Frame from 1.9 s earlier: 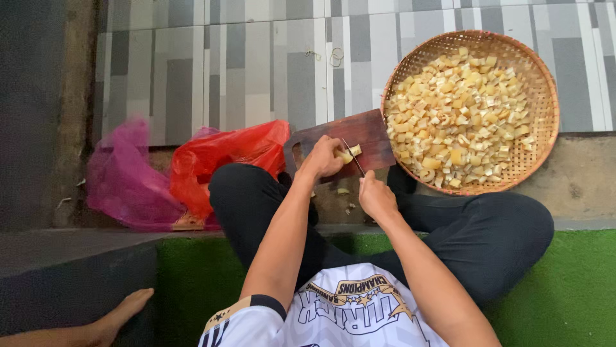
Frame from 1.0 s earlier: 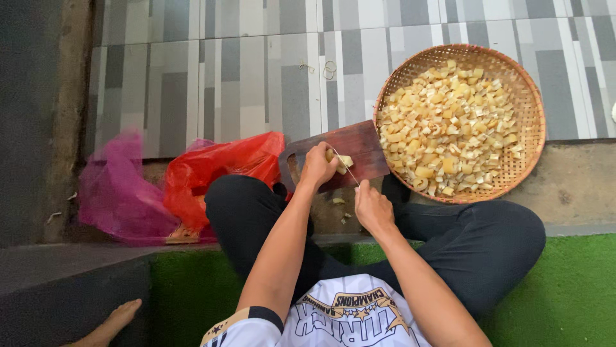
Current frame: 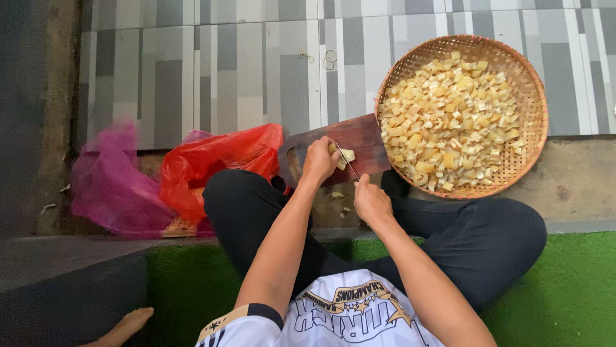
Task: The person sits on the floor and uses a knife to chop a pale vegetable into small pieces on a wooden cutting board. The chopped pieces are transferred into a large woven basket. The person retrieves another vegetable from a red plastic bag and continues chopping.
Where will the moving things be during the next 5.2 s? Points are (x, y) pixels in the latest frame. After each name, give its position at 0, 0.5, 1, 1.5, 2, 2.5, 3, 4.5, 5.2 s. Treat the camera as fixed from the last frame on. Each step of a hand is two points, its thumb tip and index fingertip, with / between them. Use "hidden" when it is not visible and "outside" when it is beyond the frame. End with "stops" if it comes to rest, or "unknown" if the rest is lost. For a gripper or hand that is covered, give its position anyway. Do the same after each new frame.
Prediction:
white-handled knife: (349, 166) (375, 158) (352, 161) (350, 162) (389, 150) (351, 164) (352, 164) (350, 165) (382, 166)
pale vegetable piece: (343, 156) (342, 151) (344, 152) (345, 153) (340, 152) (340, 153) (340, 153) (346, 156) (371, 147)
left hand: (338, 152)/(332, 143) (340, 153)/(332, 146) (338, 154)/(334, 145) (338, 156)/(335, 147) (337, 155)/(332, 144) (335, 154)/(333, 144) (334, 154)/(333, 144) (343, 156)/(334, 159) (366, 153)/(361, 145)
right hand: (357, 183)/(366, 186) (372, 169)/(379, 171) (357, 179)/(365, 182) (355, 181)/(364, 185) (381, 168)/(388, 171) (356, 181)/(365, 183) (357, 180)/(366, 183) (353, 184)/(360, 186) (383, 182)/(390, 182)

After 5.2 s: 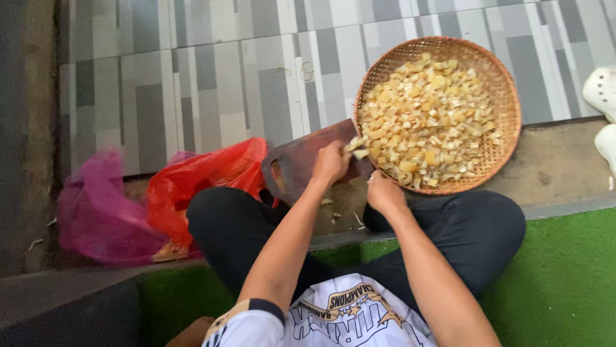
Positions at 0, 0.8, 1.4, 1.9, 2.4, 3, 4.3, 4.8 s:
white-handled knife: (368, 164) (419, 166) (432, 124) (341, 150) (349, 173) (340, 173) (333, 173) (339, 168)
wooden cutting board: (316, 161) (327, 151) (321, 155) stops
left hand: (350, 153)/(345, 145) (348, 186)/(344, 171) (345, 178)/(343, 164) (340, 173)/(341, 153) (325, 172)/(331, 157) (325, 171)/(334, 158) (328, 161)/(324, 157) (321, 169)/(322, 158)
right hand: (370, 180)/(377, 180) (408, 172)/(412, 165) (419, 132)/(421, 133) (339, 168)/(338, 165) (359, 192)/(359, 176) (358, 202)/(346, 174) (349, 199)/(338, 172) (352, 194)/(346, 169)

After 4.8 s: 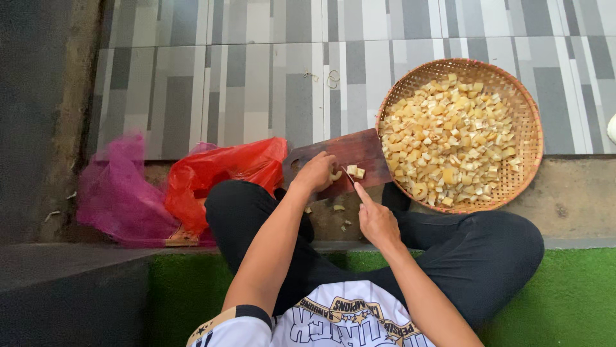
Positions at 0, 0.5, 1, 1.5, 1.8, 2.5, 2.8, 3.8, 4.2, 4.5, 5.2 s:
white-handled knife: (350, 179) (346, 182) (345, 184) (349, 191) (379, 180) (438, 168) (424, 181) (358, 169) (373, 135) (361, 128) (346, 173)
pale vegetable piece: (336, 175) (339, 172) (340, 171) (339, 171) (366, 160) hidden hidden hidden hidden hidden hidden
pale vegetable piece: hidden hidden hidden hidden hidden hidden hidden (345, 169) (337, 169) (329, 175) (336, 166)
left hand: (332, 179)/(334, 168) (339, 182)/(332, 168) (338, 180)/(332, 166) (332, 179)/(340, 159) (360, 171)/(369, 148) (340, 186)/(346, 158) (334, 185)/(345, 162) (343, 184)/(344, 156) (346, 165)/(342, 140) (330, 144)/(326, 127) (332, 172)/(337, 162)
right hand: (361, 207)/(357, 181) (360, 212)/(352, 184) (358, 214)/(350, 185) (360, 210)/(359, 197) (384, 198)/(385, 189) (428, 171)/(429, 174) (413, 185)/(411, 187) (350, 179)/(350, 168) (370, 143)/(361, 141) (364, 135)/(362, 129) (366, 200)/(353, 174)

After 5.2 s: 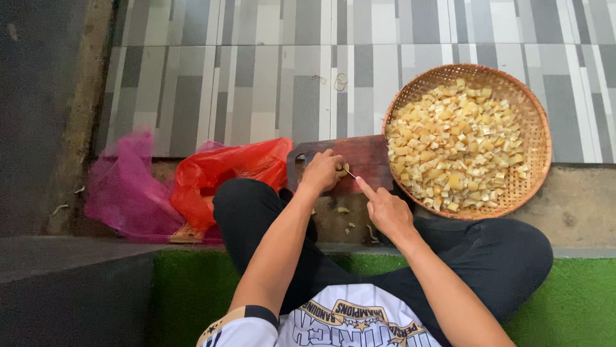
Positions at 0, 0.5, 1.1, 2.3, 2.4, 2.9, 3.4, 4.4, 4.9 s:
white-handled knife: (352, 175) (350, 175) (350, 177) (348, 181) (351, 179) (368, 162) (360, 165) (351, 179) (353, 179)
right hand: (371, 203)/(359, 177) (367, 204)/(356, 178) (365, 208)/(357, 179) (352, 200)/(353, 183) (355, 196)/(356, 181) (370, 178)/(373, 166) (368, 188)/(364, 163) (365, 208)/(358, 183) (369, 209)/(361, 186)

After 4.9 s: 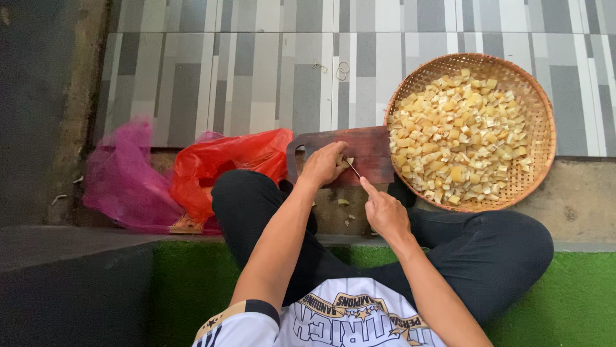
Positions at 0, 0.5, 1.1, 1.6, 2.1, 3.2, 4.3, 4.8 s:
white-handled knife: (355, 172) (358, 172) (348, 177) (370, 172) (391, 166) hidden (421, 109) (402, 108)
pale vegetable piece: hidden hidden hidden hidden hidden hidden (401, 108) (337, 120)
left hand: (346, 165)/(344, 146) (343, 168)/(338, 160) (340, 168)/(337, 154) (349, 171)/(341, 146) (361, 155)/(354, 144) (356, 190)/(354, 166) (362, 128)/(353, 109) (336, 116)/(340, 114)
right hand: (371, 202)/(364, 178) (370, 200)/(366, 176) (359, 206)/(353, 180) (373, 190)/(375, 169) (387, 183)/(396, 168) (452, 174)/(461, 177) (400, 116)/(399, 112) (393, 110)/(376, 107)

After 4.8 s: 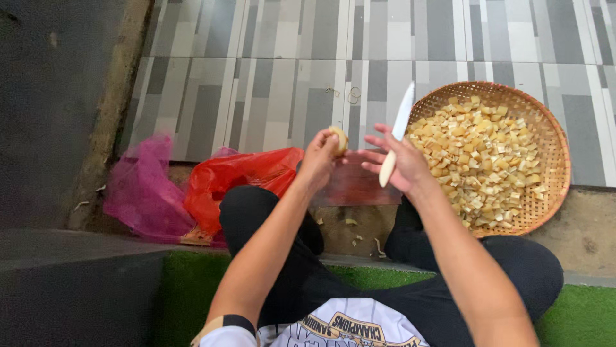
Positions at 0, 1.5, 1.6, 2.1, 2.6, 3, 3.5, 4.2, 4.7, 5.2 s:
white-handled knife: (398, 132) (380, 134) (377, 136) (364, 174) (360, 185) (362, 188) (362, 187) (356, 188) (356, 185) (359, 190)
pale vegetable piece: (337, 141) (346, 159) (350, 166) (348, 178) (349, 175) (349, 175) (341, 178) (341, 175) (339, 175) (342, 179)
left hand: (335, 136)/(340, 134) (353, 171)/(348, 151) (355, 177)/(350, 159) (344, 185)/(347, 174) (348, 180)/(349, 177) (346, 182)/(348, 175) (336, 188)/(340, 172) (341, 180)/(346, 171) (336, 181)/(344, 167) (342, 180)/(347, 172)
right hand: (389, 133)/(374, 130) (376, 154)/(379, 137) (375, 155)/(375, 139) (371, 190)/(371, 171) (367, 198)/(376, 202) (367, 200)/(374, 204) (368, 201)/(375, 206) (364, 203)/(371, 204) (362, 200)/(368, 205) (368, 204)/(376, 210)

